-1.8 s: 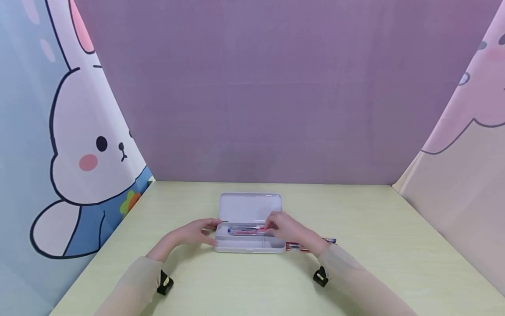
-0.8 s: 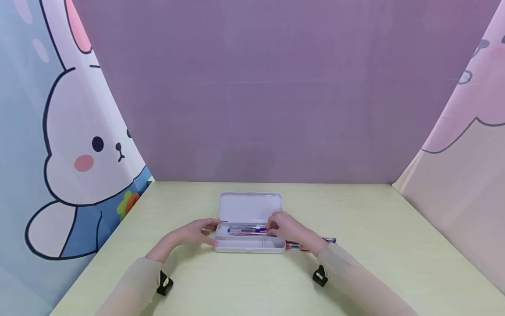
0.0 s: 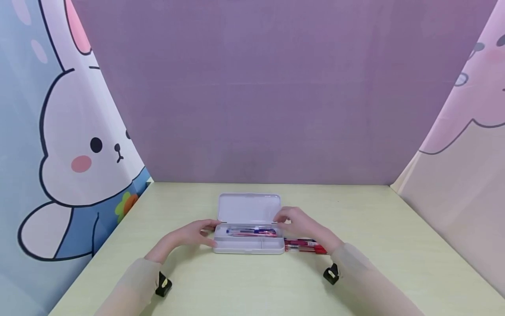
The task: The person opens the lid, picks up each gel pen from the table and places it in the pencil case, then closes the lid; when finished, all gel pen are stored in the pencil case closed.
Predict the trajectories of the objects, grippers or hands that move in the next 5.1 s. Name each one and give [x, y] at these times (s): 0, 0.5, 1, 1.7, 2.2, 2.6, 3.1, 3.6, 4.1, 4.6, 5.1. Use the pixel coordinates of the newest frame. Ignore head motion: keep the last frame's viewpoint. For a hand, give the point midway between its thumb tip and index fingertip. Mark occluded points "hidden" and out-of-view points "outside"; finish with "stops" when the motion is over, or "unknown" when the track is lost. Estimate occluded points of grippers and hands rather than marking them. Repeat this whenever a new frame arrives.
blue gel pen: [314, 242] [314, 242] [314, 242] [314, 242] [304, 242] [303, 240] [304, 238] [305, 237] [304, 232] [297, 227] [283, 225]
right hand: [274, 225] [284, 223] [301, 227] [317, 234] [325, 240] [323, 240] [324, 240] [324, 239] [324, 233] [317, 229] [302, 226]

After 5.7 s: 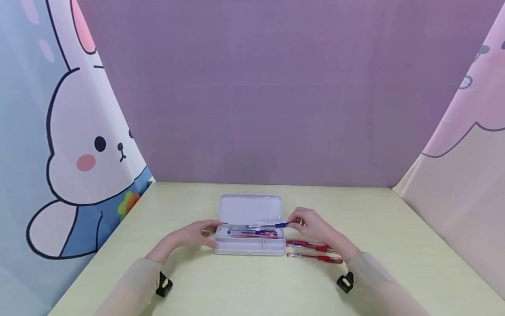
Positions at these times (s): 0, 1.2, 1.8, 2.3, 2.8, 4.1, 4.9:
blue gel pen: [270, 226] [252, 234] stops
right hand: [287, 226] [268, 237] [269, 237] [270, 236] [274, 232] [310, 233] [322, 242]

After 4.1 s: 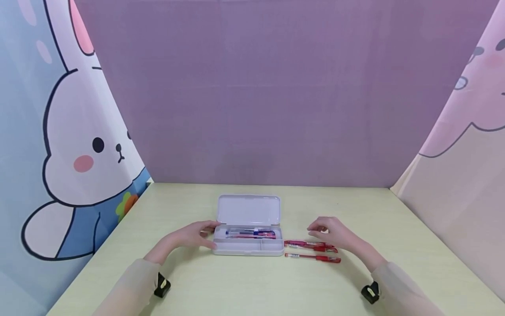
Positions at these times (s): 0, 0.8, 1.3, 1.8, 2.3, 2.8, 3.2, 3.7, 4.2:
pink and white gel pen: [307, 243] [307, 243] [307, 243] [309, 241] [309, 241] [309, 238] [304, 228] [291, 222] [277, 224]
right hand: [308, 233] [320, 242] [320, 244] [323, 242] [325, 244] [324, 240] [319, 232] [307, 227] [292, 226]

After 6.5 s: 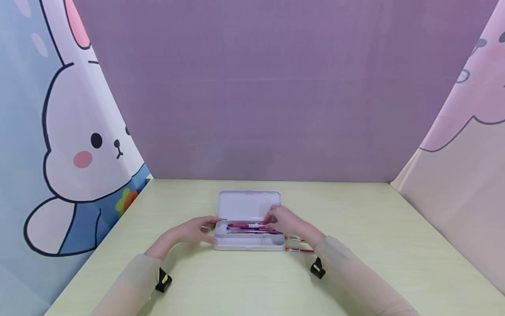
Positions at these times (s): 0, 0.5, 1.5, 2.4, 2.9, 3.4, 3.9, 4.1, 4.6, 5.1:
pink and white gel pen: [249, 226] [250, 225] [254, 216] stops
red gel pen: [296, 239] [296, 239] [296, 239] [296, 239] [296, 239] [296, 239] [338, 208] [337, 208] [334, 210] [331, 204]
right hand: [263, 226] [264, 225] [274, 214] [297, 210] [309, 215] [320, 222] [323, 229] [323, 229] [326, 229] [328, 228]

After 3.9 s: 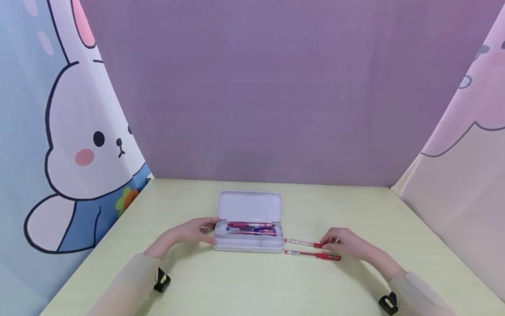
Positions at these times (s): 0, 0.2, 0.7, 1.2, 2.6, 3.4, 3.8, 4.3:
red gel pen: [310, 244] [310, 244] [311, 245] [310, 241] [289, 224] [267, 220] [257, 224] [251, 228]
right hand: [321, 246] [322, 246] [325, 245] [326, 245] [306, 228] [283, 222] [274, 225] [266, 227]

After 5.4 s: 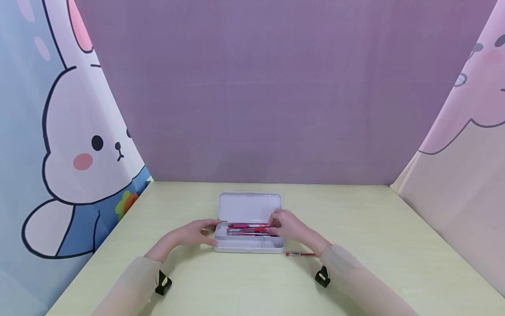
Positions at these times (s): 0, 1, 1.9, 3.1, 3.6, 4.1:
red gel pen: [311, 255] [311, 255] [311, 255] [314, 249] [314, 245] [310, 233]
right hand: [267, 230] [291, 220] [323, 235] [330, 252] [332, 244] [326, 233]

